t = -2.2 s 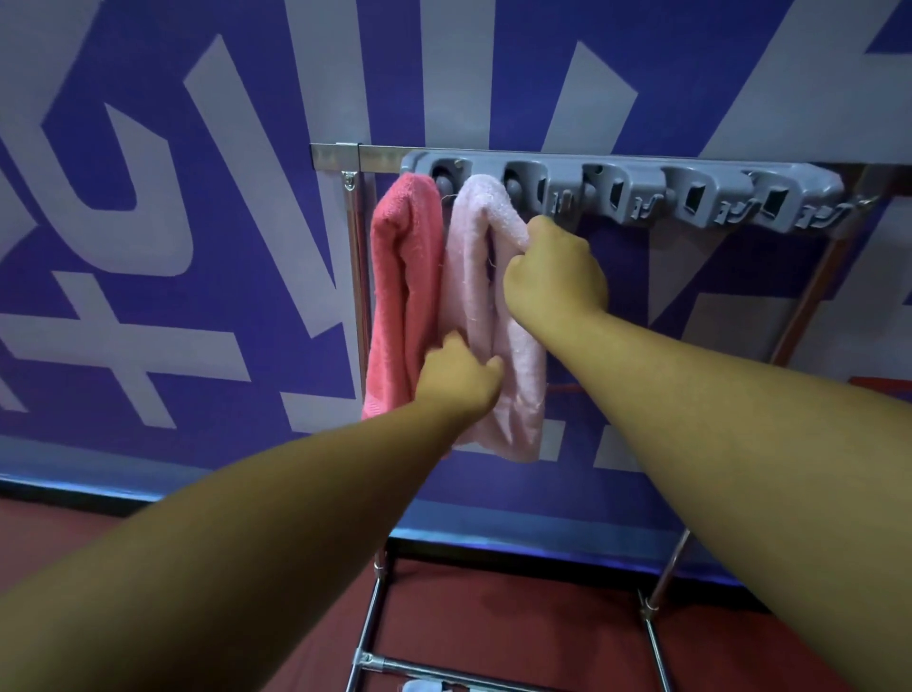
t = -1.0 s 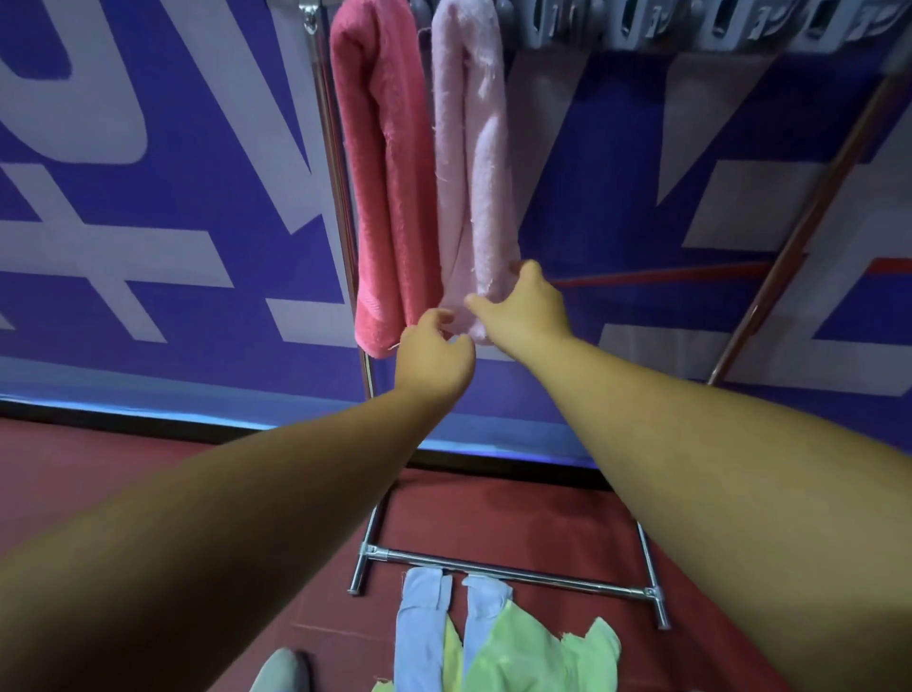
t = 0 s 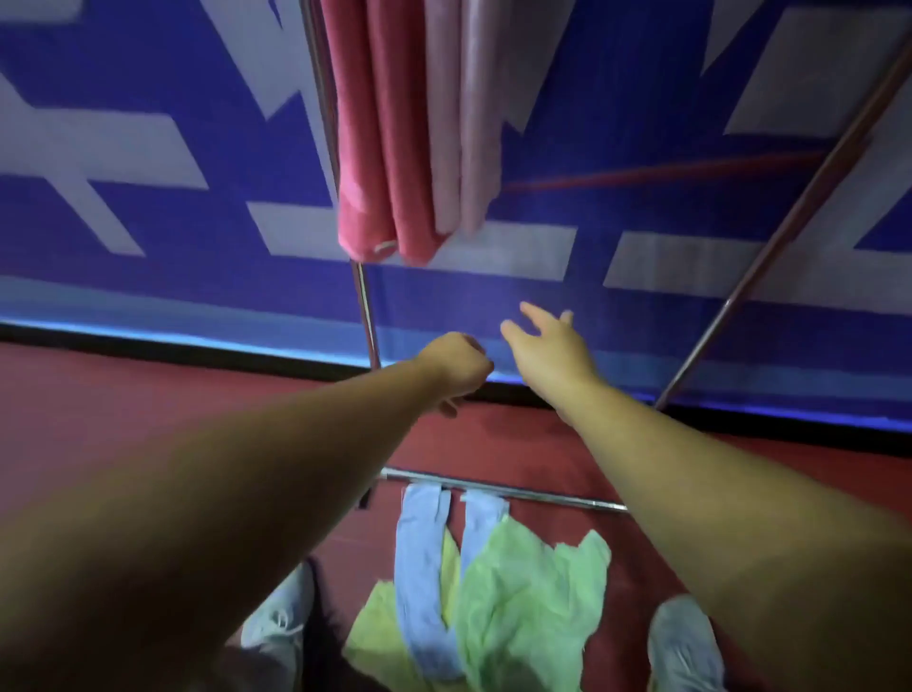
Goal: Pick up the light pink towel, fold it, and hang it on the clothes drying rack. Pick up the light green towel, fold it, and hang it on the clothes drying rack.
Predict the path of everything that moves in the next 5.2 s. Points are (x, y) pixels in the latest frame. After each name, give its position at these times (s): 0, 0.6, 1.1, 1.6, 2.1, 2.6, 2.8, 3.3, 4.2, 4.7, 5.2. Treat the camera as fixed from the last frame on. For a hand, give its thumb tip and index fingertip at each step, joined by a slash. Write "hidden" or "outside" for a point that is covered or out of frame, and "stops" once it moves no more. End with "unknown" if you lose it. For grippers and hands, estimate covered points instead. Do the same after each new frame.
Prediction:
light green towel: (527, 599) (527, 599) (517, 558) (526, 554) (501, 559) (516, 523) (513, 521) (488, 555) (469, 513) (467, 504) (450, 505)
left hand: (484, 365)/(486, 359) (476, 572)/(473, 568) (477, 602)/(471, 608) (506, 557)/(496, 562) (474, 566)/(502, 507) (441, 500)/(465, 488) (478, 487)/(487, 488) (483, 472)/(499, 499) (473, 430)/(498, 450) (457, 414)/(474, 422) (451, 417)/(470, 407)
right hand: (507, 321)/(524, 299) (496, 585)/(493, 564) (508, 603)/(507, 579) (494, 583)/(500, 546) (505, 557)/(496, 547) (547, 478)/(540, 476) (523, 498)/(514, 507) (497, 471)/(482, 447) (509, 439)/(493, 411) (520, 424)/(507, 391) (483, 434)/(481, 430)

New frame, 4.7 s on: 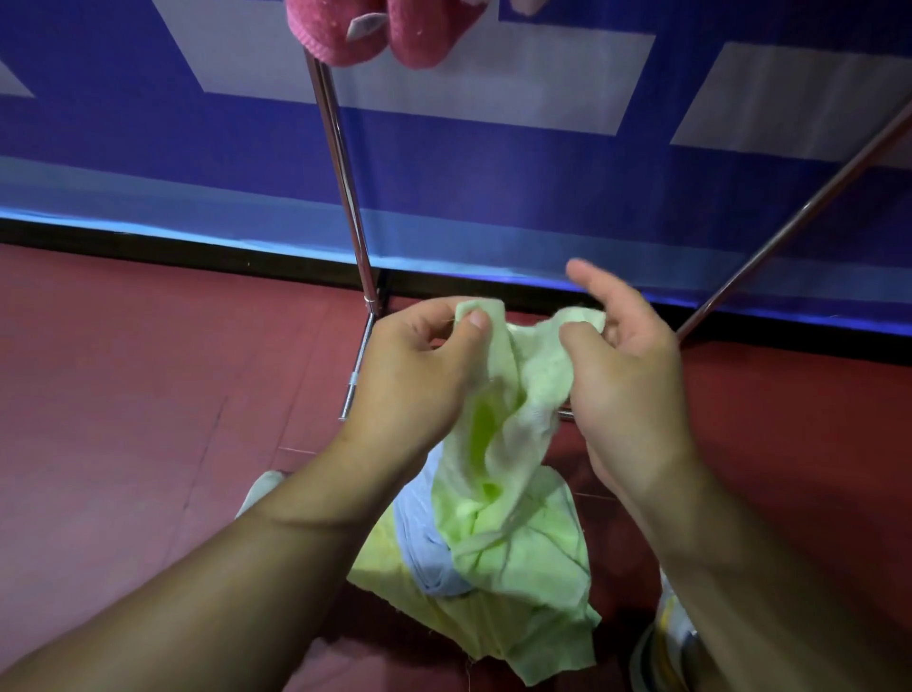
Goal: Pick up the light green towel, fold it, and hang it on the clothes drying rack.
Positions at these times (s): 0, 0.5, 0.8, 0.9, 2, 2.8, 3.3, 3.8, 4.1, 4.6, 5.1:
light green towel: (502, 449) (476, 455) (489, 465) (506, 466) (486, 517) hidden hidden hidden hidden hidden hidden
left hand: (478, 312)/(501, 325) (467, 318)/(496, 302) (540, 364)/(548, 328) (534, 361)/(538, 337) (437, 346)/(450, 350) unknown
right hand: (570, 328)/(554, 278) (517, 342)/(515, 336) (518, 334)/(535, 341) (518, 329)/(531, 347) (677, 372)/(648, 368) unknown

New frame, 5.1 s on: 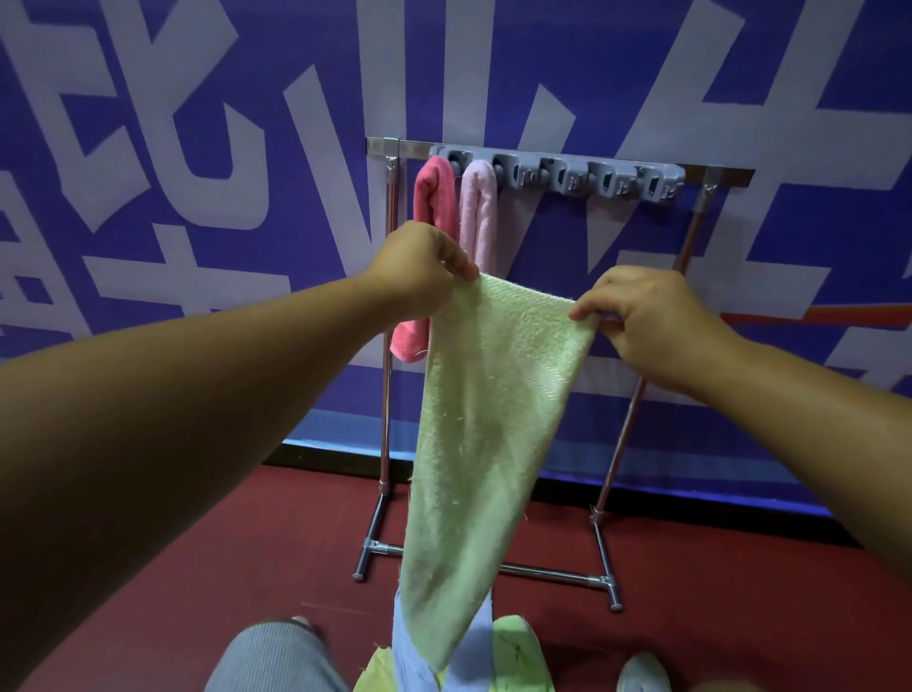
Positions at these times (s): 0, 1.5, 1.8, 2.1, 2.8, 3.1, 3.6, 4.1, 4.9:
light green towel: (484, 449) (512, 478) (520, 457) (529, 441) (543, 449) (510, 396) (504, 331) (537, 289) (554, 251)
left hand: (438, 276)/(477, 273) (526, 303)/(528, 319) (535, 278)/(546, 295) (526, 259)/(551, 252) (504, 499)/(513, 510) (498, 385)/(508, 403) (541, 224)/(555, 248) (538, 238)/(543, 256) (537, 154)/(547, 152)
right hand: (601, 328)/(572, 317) (556, 344)/(558, 319) (564, 309)/(558, 293) (541, 298)/(547, 284) (578, 229)/(585, 220) (632, 274)/(647, 238) (558, 220)/(536, 237) (566, 191)/(557, 217) (565, 156)/(573, 180)

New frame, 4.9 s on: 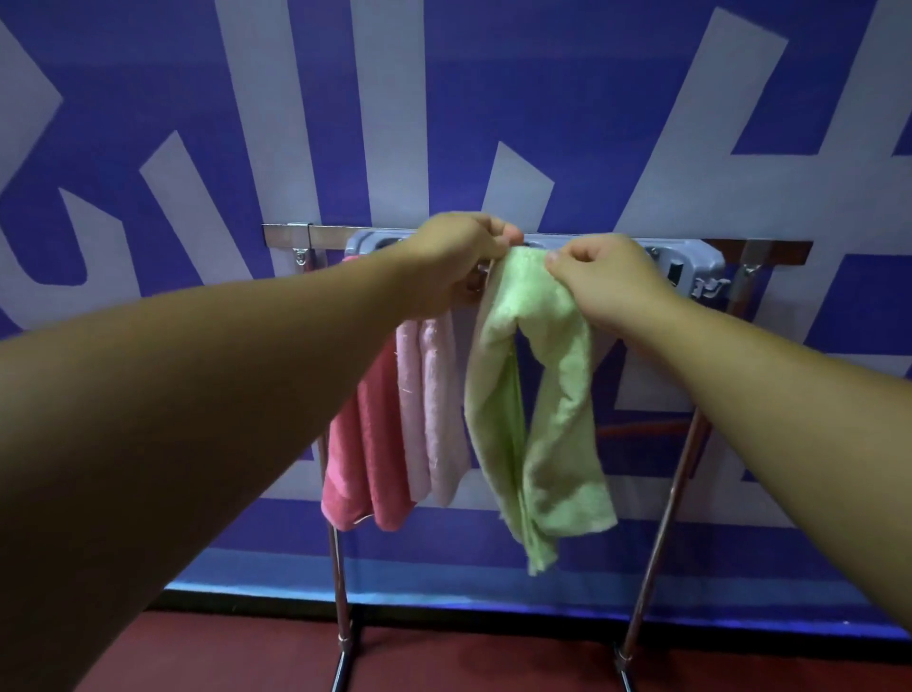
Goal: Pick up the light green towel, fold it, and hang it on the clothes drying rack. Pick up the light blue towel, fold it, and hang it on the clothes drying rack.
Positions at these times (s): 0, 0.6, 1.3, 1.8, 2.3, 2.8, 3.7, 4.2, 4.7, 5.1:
light green towel: (542, 385) (487, 354) (469, 406) (455, 422) (456, 406) (457, 409) (477, 614) stops
left hand: (502, 251)/(518, 250) (474, 227)/(488, 223) (490, 306)/(501, 276) (466, 399)/(467, 399) (450, 408)/(442, 423) (460, 425)/(449, 437) outside outside outside outside
right hand: (547, 254)/(563, 290) (528, 234)/(535, 248) (533, 275)/(519, 269) (490, 455)/(457, 444) (479, 472)/(472, 480) (479, 472)/(474, 449) outside outside outside outside

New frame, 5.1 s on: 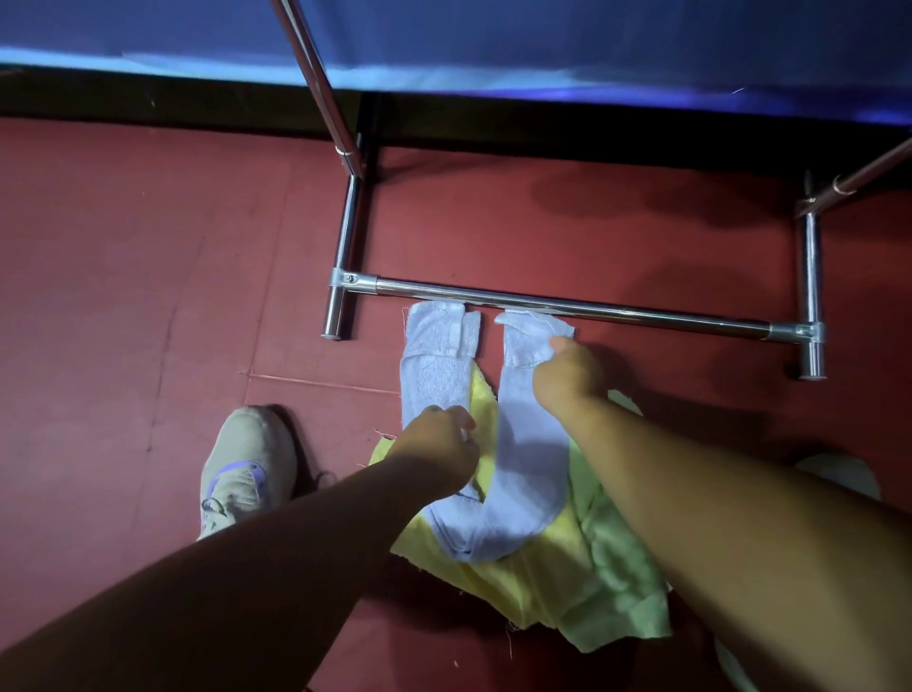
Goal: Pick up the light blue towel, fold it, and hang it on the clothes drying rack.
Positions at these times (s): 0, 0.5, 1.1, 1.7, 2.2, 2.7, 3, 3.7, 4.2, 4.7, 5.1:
left hand: (469, 433)/(473, 421) (461, 417)/(469, 350) unknown
right hand: (555, 366)/(556, 336) (542, 325)/(540, 321) unknown

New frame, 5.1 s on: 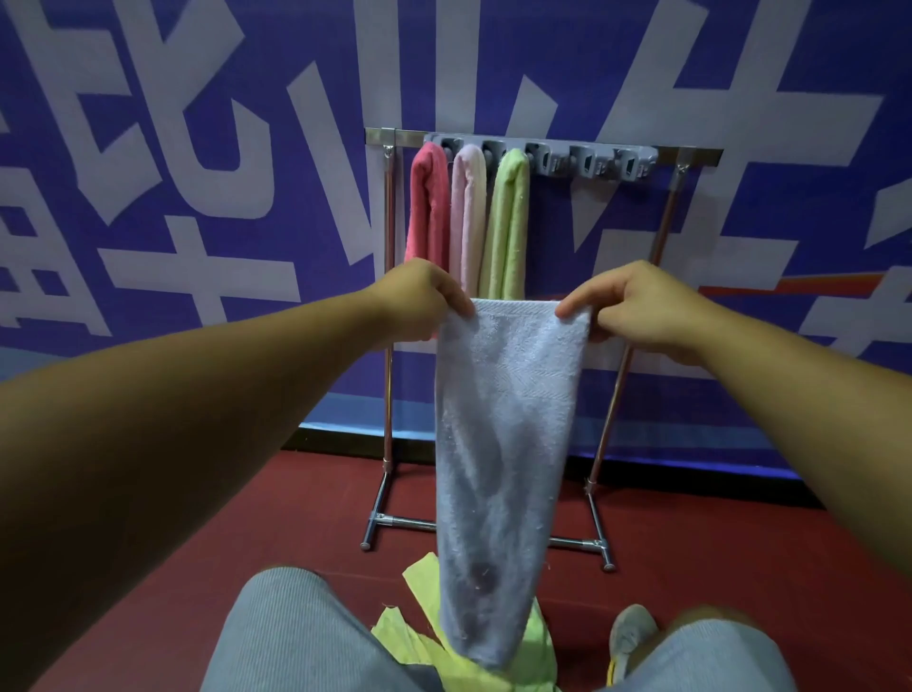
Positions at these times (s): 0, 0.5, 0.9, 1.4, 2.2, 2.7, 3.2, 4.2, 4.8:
light blue towel: (502, 464) (468, 480) (485, 482) (498, 459) (511, 446) (509, 447) (509, 341) (586, 246) (565, 199)
left hand: (434, 316)/(478, 315) (487, 306)/(501, 312) (500, 299)/(501, 306) (480, 278)/(501, 274) (483, 524)/(496, 513) (486, 426)/(506, 431) (533, 250)/(547, 264) (580, 186)/(588, 202) (576, 122)/(572, 146)
right hand: (602, 323)/(556, 319) (507, 316)/(500, 303) (500, 310)/(522, 293) (514, 314)/(512, 264) (519, 257)/(522, 256) (590, 313)/(578, 291) (553, 251)/(543, 268) (607, 189)/(602, 227) (601, 118)/(597, 146)

